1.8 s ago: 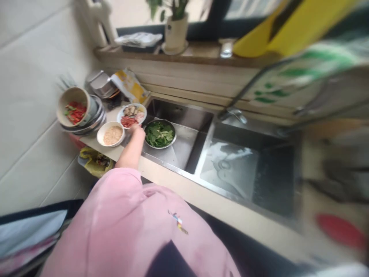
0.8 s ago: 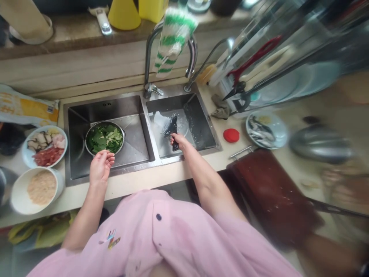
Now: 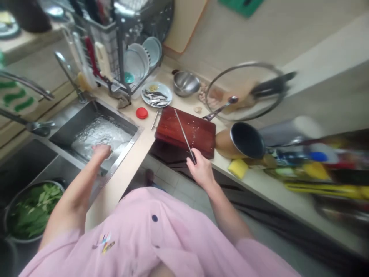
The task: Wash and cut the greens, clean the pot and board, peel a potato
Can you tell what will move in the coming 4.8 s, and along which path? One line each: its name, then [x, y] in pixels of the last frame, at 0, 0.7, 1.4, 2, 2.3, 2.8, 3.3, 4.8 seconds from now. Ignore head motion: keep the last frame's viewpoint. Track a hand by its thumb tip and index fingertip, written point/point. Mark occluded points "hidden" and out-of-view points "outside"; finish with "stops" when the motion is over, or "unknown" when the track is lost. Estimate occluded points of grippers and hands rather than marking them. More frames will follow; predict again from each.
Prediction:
reddish wooden cutting board: [186, 132] [190, 130] [179, 136] [161, 145] [163, 150] [131, 160] [68, 185] [77, 174]
cleaver with black handle: [184, 135] [214, 154] [215, 137] [201, 133] stops
left hand: [109, 151]/[109, 151] [150, 122]/[151, 122] [134, 135]/[135, 136] [110, 154]/[111, 153] [114, 164]/[115, 161] [85, 206]/[78, 205] [40, 248]/[23, 264] [59, 218]/[45, 228]
right hand: [188, 158]/[187, 149] [219, 174]/[217, 167] [216, 154]/[215, 149] [200, 146]/[201, 143] [193, 152]/[194, 153] [163, 148]/[161, 153] [106, 149]/[106, 152] [97, 144]/[95, 147]

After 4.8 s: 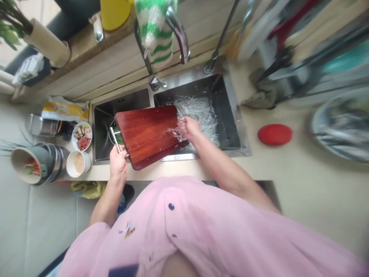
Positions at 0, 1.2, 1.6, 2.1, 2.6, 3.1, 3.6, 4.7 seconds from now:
left hand: [127, 153]/[120, 150] [130, 154]/[123, 153] [127, 155]/[121, 154] [129, 156]/[122, 154] [128, 160]/[121, 158] [131, 161]/[124, 158] [130, 164]/[122, 162] [128, 169]/[120, 168]
right hand: [183, 117]/[178, 117] [132, 139]/[127, 129] [204, 115]/[197, 119] [139, 157]/[135, 145] unknown

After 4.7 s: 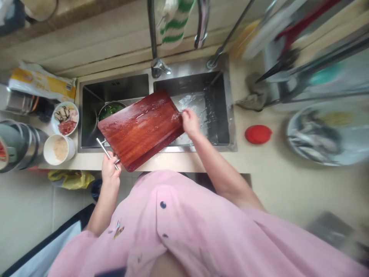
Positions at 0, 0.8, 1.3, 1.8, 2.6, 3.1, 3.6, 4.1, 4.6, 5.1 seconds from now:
left hand: [120, 159]/[111, 157] [124, 161]/[114, 159] [124, 161]/[114, 159] [124, 161]/[113, 160] [123, 163]/[113, 162] [124, 165]/[115, 164] [124, 165]/[115, 164] [121, 166]/[113, 164] [122, 163]/[113, 161] [120, 163]/[111, 161]
right hand: [179, 114]/[177, 115] [175, 137]/[168, 134] [180, 136]/[176, 134] unknown

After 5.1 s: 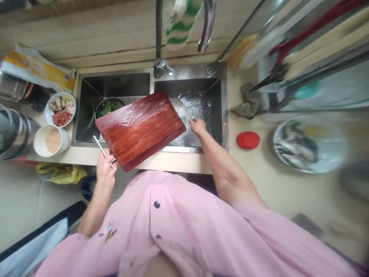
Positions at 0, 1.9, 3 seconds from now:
reddish wooden cutting board: [140, 130] [191, 162] [239, 182]
cleaver with black handle: [307, 225] [307, 225] [327, 248]
left hand: [116, 157]/[106, 155] [153, 144]/[149, 137] [200, 147]/[200, 142]
right hand: [193, 119]/[193, 120] [240, 195]/[229, 189] [276, 246]/[283, 246]

